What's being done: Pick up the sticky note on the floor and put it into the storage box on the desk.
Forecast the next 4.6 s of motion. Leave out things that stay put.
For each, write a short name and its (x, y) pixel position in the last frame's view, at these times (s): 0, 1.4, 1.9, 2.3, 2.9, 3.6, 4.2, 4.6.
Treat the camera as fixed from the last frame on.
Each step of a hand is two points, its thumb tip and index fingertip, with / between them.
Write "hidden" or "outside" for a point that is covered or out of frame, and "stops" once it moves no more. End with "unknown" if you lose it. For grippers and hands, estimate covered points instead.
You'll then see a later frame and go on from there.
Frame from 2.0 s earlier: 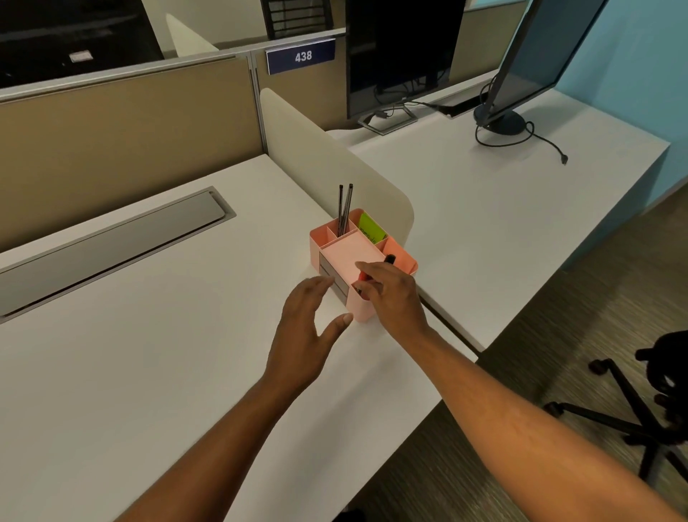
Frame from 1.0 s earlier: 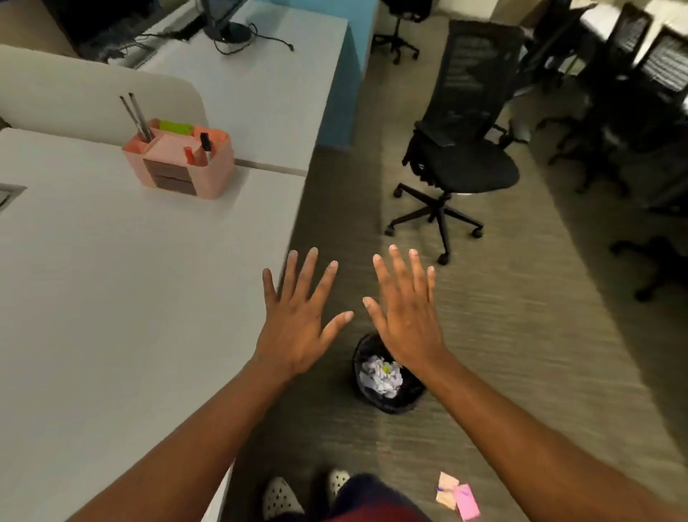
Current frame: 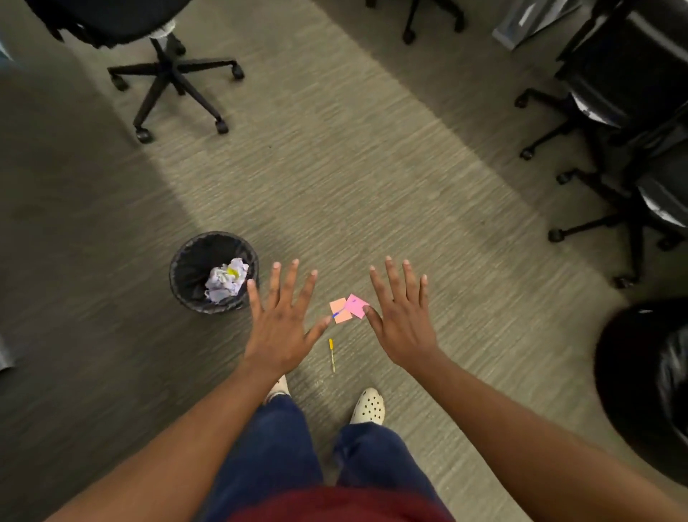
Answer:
yellow-capped pen: (332, 354) (332, 347) (326, 333) (320, 329) (324, 327) (319, 330) (315, 330) (310, 328)
blue pen: (344, 309) (344, 309) (344, 309) (341, 310) (327, 326) (321, 329) (317, 329) (312, 327)
pink sticky note: (357, 307) (357, 307) (357, 307) (357, 307) (357, 307) (350, 303) (340, 309) (340, 312)
left hand: (328, 316)/(311, 272) (322, 351)/(317, 339) (328, 336)/(328, 337) (321, 333)/(322, 331) (328, 334)/(325, 328) (323, 336)/(318, 331) (319, 336)/(315, 331) (315, 334)/(310, 329)
right hand: (367, 307)/(376, 271) (329, 353)/(336, 355) (328, 343)/(331, 345) (348, 309)/(344, 303) (328, 326)/(328, 328) (354, 308)/(357, 308) (337, 315)/(347, 309) (338, 319)/(343, 314)

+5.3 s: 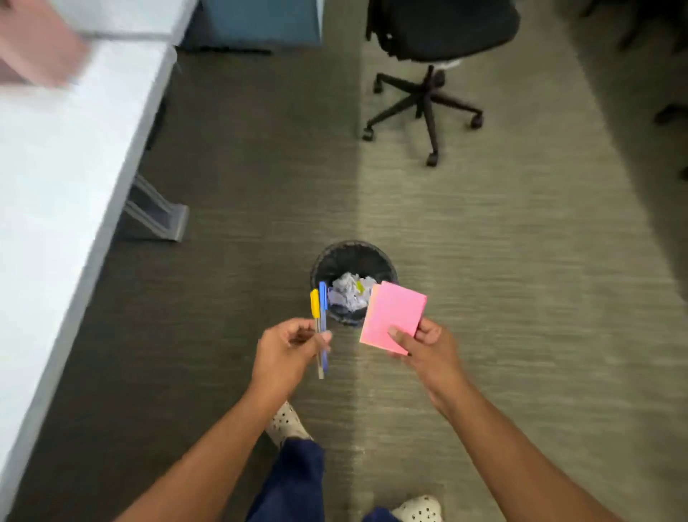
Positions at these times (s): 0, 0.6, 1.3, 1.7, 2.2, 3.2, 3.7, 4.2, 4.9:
yellow-capped pen: (318, 333) outside outside outside outside outside stops
blue pen: (324, 326) outside outside outside outside stops
pink sticky note: (394, 317) outside outside outside outside outside outside outside hidden
orange sticky note: (372, 312) (79, 137) outside outside outside outside outside outside outside
left hand: (331, 333)/(325, 329) outside outside outside outside outside outside outside outside
right hand: (389, 335)/(390, 321) (110, 158)/(107, 135) outside outside outside outside outside outside outside

